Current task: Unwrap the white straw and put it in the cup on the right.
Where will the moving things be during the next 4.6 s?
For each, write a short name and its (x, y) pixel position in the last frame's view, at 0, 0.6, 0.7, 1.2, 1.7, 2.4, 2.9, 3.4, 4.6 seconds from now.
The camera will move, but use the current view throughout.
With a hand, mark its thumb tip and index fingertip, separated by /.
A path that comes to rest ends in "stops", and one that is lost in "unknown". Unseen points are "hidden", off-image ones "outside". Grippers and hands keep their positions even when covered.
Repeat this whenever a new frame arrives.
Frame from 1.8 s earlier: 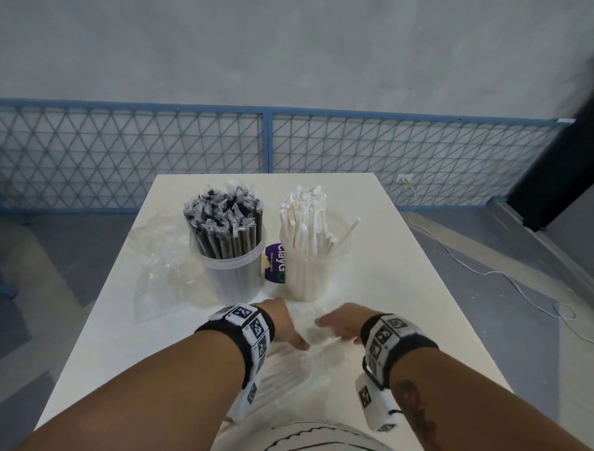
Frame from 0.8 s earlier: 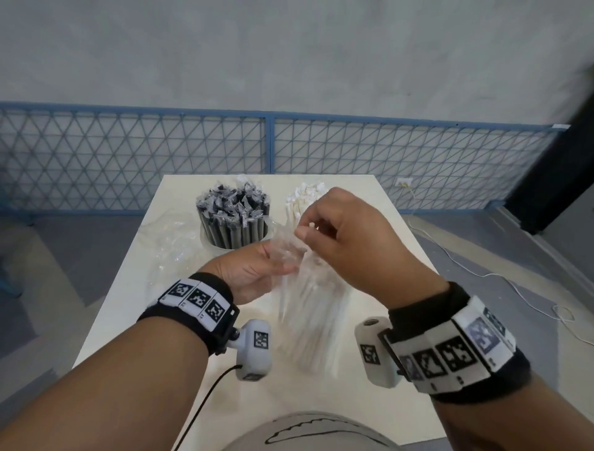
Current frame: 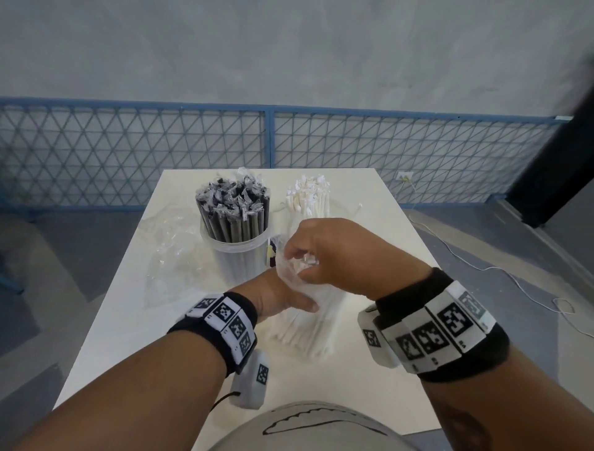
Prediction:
clear plastic straw bag: (306, 312) (301, 290) (299, 291) (297, 298) (295, 298) (307, 323) (306, 310) (292, 313) (302, 345)
thick bundle of white straws: (306, 321) (300, 299) (298, 298) (297, 302) (297, 305) (312, 318) (322, 284) (344, 231) (336, 187)
left hand: (325, 312)/(334, 269) (311, 309)/(314, 279) (310, 310)/(313, 277) (308, 315)/(312, 275) (311, 309)/(311, 268) (309, 324)/(319, 277) (307, 318)/(318, 281) (293, 343)/(300, 328) (338, 233)/(286, 200)
right hand: (296, 272)/(283, 259) (323, 274)/(299, 233) (327, 267)/(296, 227) (339, 282)/(327, 272) (306, 267)/(298, 248) (289, 292)/(290, 268) (301, 255)/(304, 236) (338, 189)/(352, 171) (322, 200)/(349, 153)

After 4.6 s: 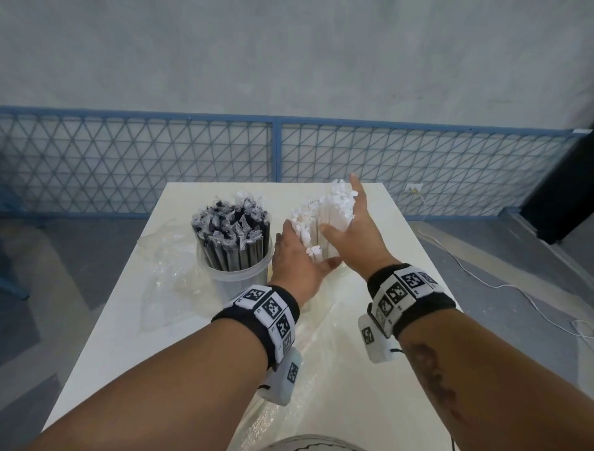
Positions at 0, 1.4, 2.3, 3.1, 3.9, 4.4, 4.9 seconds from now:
clear plastic straw bag: (297, 381) (297, 381) (295, 377) (296, 335) (305, 357) (307, 367) (312, 374)
slim bundle of white straws: hidden hidden hidden (290, 349) (309, 351) (350, 274) (427, 163)
left hand: (341, 257)/(286, 219) (347, 249)/(290, 213) (319, 364)/(290, 323) (307, 334)/(327, 298) (300, 351)/(326, 305) (266, 404)/(276, 394) (312, 331)/(279, 262)
right hand: (323, 223)/(353, 173) (342, 191)/(342, 174) (317, 343)/(317, 347) (318, 332)/(318, 310) (290, 312)/(287, 301) (343, 220)/(352, 203) (453, 92)/(486, 86)

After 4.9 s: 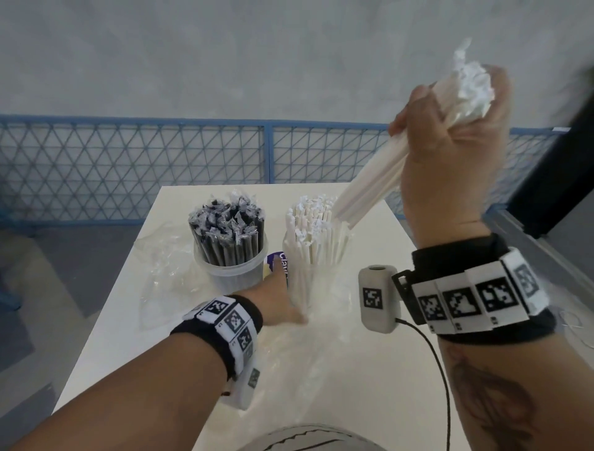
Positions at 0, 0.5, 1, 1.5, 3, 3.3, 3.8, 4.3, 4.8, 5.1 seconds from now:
clear plastic straw bag: (302, 358) (302, 358) (302, 358) (302, 358) (302, 358) (302, 358) (302, 358) (302, 358) (302, 358) (314, 314)
slim bundle of white straws: (404, 153) (369, 187) (348, 177) (359, 207) hidden hidden hidden hidden hidden hidden
left hand: (307, 321)/(274, 257) (343, 266)/(274, 214) (331, 243)/(274, 202) (311, 240)/(277, 210) (345, 249)/(291, 194) (351, 251)/(293, 188) (341, 253)/(280, 197) (336, 240)/(289, 210) (306, 328)/(293, 310) (313, 342)/(320, 325)
right hand: (423, 90)/(449, 84) (362, 145)/(374, 145) (347, 129)/(356, 126) (371, 159)/(381, 158) (345, 190)/(322, 207) (345, 187)/(327, 195) (310, 206)/(318, 191) (325, 237)/(344, 208) (318, 324)/(341, 329) (312, 310)/(305, 313)

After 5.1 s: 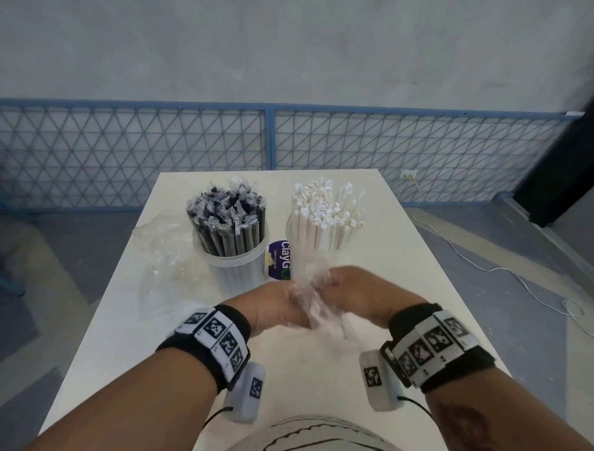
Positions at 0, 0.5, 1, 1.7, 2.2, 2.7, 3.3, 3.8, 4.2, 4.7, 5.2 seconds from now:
clear plastic straw bag: (317, 307) (277, 216) (285, 280) (288, 232) (277, 283) (313, 269) (282, 308) (292, 263) (283, 211) (280, 250) (276, 211)
empty crumpled clear plastic bag: (169, 265) (169, 265) (169, 265) (169, 265) (169, 265) (174, 285) (177, 298) (248, 256) (273, 244) (283, 262) (280, 230)
left hand: (316, 334)/(324, 316) (276, 204)/(265, 208) (258, 220)/(258, 222) (277, 239)/(271, 215) (260, 264)/(249, 268) (132, 221)/(130, 204) (227, 359)/(214, 365) (253, 183)/(270, 185) (288, 224)/(286, 200) (224, 172)/(296, 206) (273, 218)/(285, 196)
right hand: (315, 302)/(308, 305) (282, 257)/(275, 251) (311, 249)/(304, 241) (307, 247)/(306, 218) (316, 226)/(318, 257) (313, 280)/(302, 259) (285, 314)/(275, 299) (290, 268)/(277, 239) (283, 219)/(291, 184) (319, 217)/(302, 224) (305, 223)/(299, 193)

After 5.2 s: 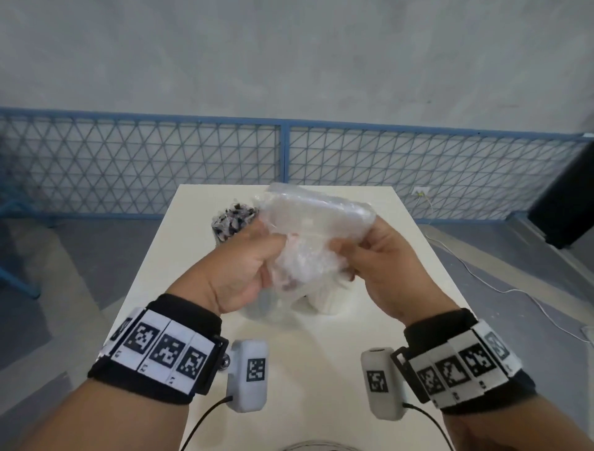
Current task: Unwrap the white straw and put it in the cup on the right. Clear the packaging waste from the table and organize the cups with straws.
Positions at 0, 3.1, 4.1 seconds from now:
clear cup of black straws: (233, 226) (233, 226) (283, 172)
clear cup of white straws: (329, 293) (329, 293) (333, 187)

